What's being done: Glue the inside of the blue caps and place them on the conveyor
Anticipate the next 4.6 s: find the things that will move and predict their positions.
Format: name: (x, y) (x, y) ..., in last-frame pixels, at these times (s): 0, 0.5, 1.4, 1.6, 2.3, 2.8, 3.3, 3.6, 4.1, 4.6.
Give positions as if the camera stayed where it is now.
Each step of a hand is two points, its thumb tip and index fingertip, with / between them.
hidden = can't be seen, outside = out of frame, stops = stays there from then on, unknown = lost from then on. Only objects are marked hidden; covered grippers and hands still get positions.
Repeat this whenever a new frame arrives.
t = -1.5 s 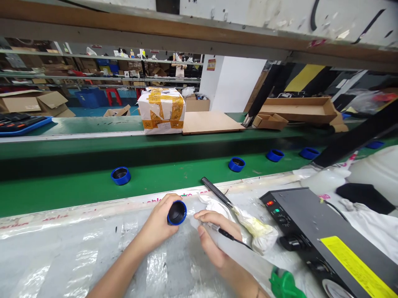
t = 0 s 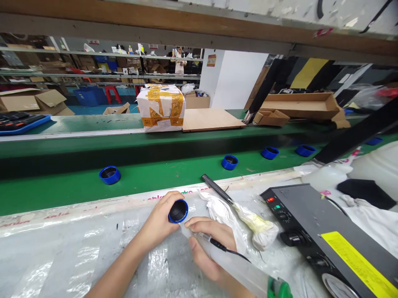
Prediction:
glue syringe with green adapter: (233, 264) (232, 267) (232, 270) (230, 268) (227, 265) (227, 258) (229, 253) (232, 252) (237, 252) (238, 250)
right hand: (194, 237)/(188, 233) (192, 240)/(188, 238) (189, 239)/(185, 234) (188, 238)/(185, 232) (186, 234)/(186, 227) (188, 228)/(189, 221) (192, 223)/(193, 217) (195, 221)/(196, 216) (198, 219)/(199, 213) (200, 219)/(201, 213)

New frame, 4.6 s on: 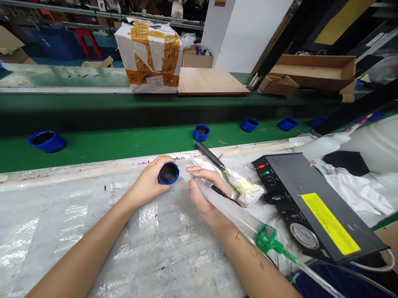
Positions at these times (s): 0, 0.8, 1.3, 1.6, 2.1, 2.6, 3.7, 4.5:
blue round cap: (169, 173) (170, 170) (174, 168) (166, 155) (82, 133) stops
blue round cap: (201, 132) (201, 132) (201, 132) (201, 132) (201, 132) (181, 148) (167, 167) (168, 167)
glue syringe with green adapter: (226, 207) (230, 207) (233, 203) (237, 196) (228, 188) (233, 184) (226, 202) (226, 207)
left hand: (167, 181)/(176, 164) (167, 181)/(175, 164) (166, 180)/(174, 163) (164, 164)/(157, 149) (164, 135)/(151, 118) (178, 159)/(175, 142) (172, 177)/(176, 162) (170, 178)/(175, 164)
right hand: (191, 181)/(192, 175) (194, 182)/(193, 178) (196, 180)/(198, 170) (208, 170)/(209, 162) (210, 161)/(209, 154) (211, 161)/(211, 156) (194, 180)/(193, 175) (189, 186)/(187, 182)

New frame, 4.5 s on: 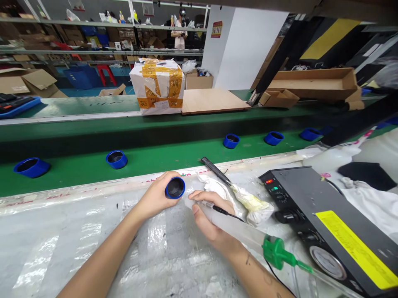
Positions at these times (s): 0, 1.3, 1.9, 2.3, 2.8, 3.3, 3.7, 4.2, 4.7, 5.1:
glue syringe with green adapter: (233, 227) (225, 231) (226, 227) (229, 222) (231, 219) (236, 218) (235, 221) (234, 222) (239, 225) (224, 219)
left hand: (178, 196)/(182, 181) (182, 198)/(185, 184) (180, 197)/(185, 184) (180, 196)/(185, 184) (180, 196)/(185, 182) (179, 196)/(184, 182) (178, 195)/(184, 181) (179, 193)/(181, 178) (180, 196)/(178, 175) (183, 204)/(185, 183)
right hand: (195, 204)/(193, 201) (186, 208)/(185, 205) (186, 201)/(187, 196) (191, 197)/(192, 192) (196, 195)/(197, 190) (200, 193)/(201, 189) (200, 195)/(200, 194) (199, 197)/(199, 188) (201, 196)/(200, 187) (190, 201)/(190, 194)

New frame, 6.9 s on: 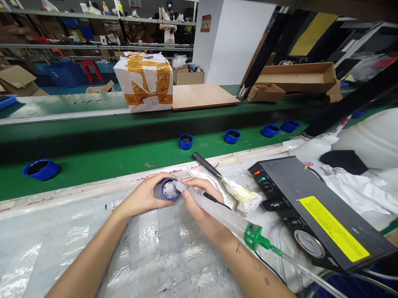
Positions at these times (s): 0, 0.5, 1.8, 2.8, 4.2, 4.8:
blue round cap: (170, 190) (142, 161) (80, 160) stops
blue round cap: (185, 142) (185, 142) (161, 180) (158, 182) (159, 184) (158, 186)
glue syringe with green adapter: (218, 213) (225, 215) (230, 203) (217, 215) (211, 225) (208, 226)
left hand: (174, 200)/(177, 179) (151, 172)/(145, 157) (172, 195)/(167, 171) (171, 194)/(171, 178) (168, 195)/(172, 179) (171, 196)/(172, 180)
right hand: (185, 190)/(185, 183) (189, 191)/(187, 182) (196, 186)/(195, 181) (185, 194)/(184, 189) (176, 206)/(172, 201) (169, 205)/(167, 200)

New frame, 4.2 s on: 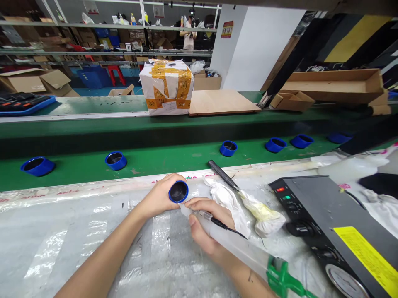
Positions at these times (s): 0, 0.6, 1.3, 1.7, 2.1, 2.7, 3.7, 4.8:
glue syringe with green adapter: (231, 243) (227, 243) (228, 235) (231, 230) (236, 227) (240, 230) (227, 243) (231, 238)
left hand: (182, 202)/(187, 185) (185, 203)/(187, 187) (184, 203)/(188, 187) (184, 201)/(188, 186) (184, 200)/(188, 186) (184, 199)/(187, 185) (183, 203)/(187, 186) (183, 195)/(182, 177)
right hand: (193, 216)/(191, 211) (186, 214)/(185, 209) (188, 205)/(189, 199) (193, 201)/(194, 195) (199, 199)/(199, 194) (203, 201)/(204, 197) (189, 208)/(191, 200) (194, 204)/(197, 190)

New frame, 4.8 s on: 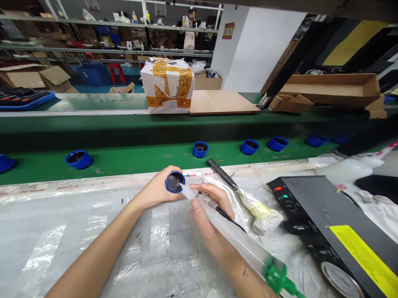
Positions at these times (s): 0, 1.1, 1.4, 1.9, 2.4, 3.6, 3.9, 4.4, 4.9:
blue round cap: (175, 182) (119, 158) stops
blue round cap: (200, 149) (200, 151) (188, 196) (182, 194) (183, 195) (180, 196) (180, 197) (182, 197) (185, 199)
glue syringe with green adapter: (230, 233) (263, 233) (263, 249) (243, 230) (247, 223) (242, 226) (241, 230) (239, 233) (240, 235)
left hand: (182, 192)/(181, 174) (200, 158)/(198, 147) (187, 200)/(189, 182) (185, 204)/(189, 186) (186, 204)/(189, 187) (183, 206)/(190, 190) (181, 208)/(190, 191) (184, 208)/(190, 191) (184, 207)/(190, 191)
right hand: (193, 200)/(197, 186) (232, 195)/(238, 185) (218, 205)/(223, 193) (205, 199)/(206, 193) (210, 198)/(208, 195) (202, 208)/(198, 206) (198, 212)/(195, 210) (194, 211)/(193, 208) (194, 209)/(195, 204)

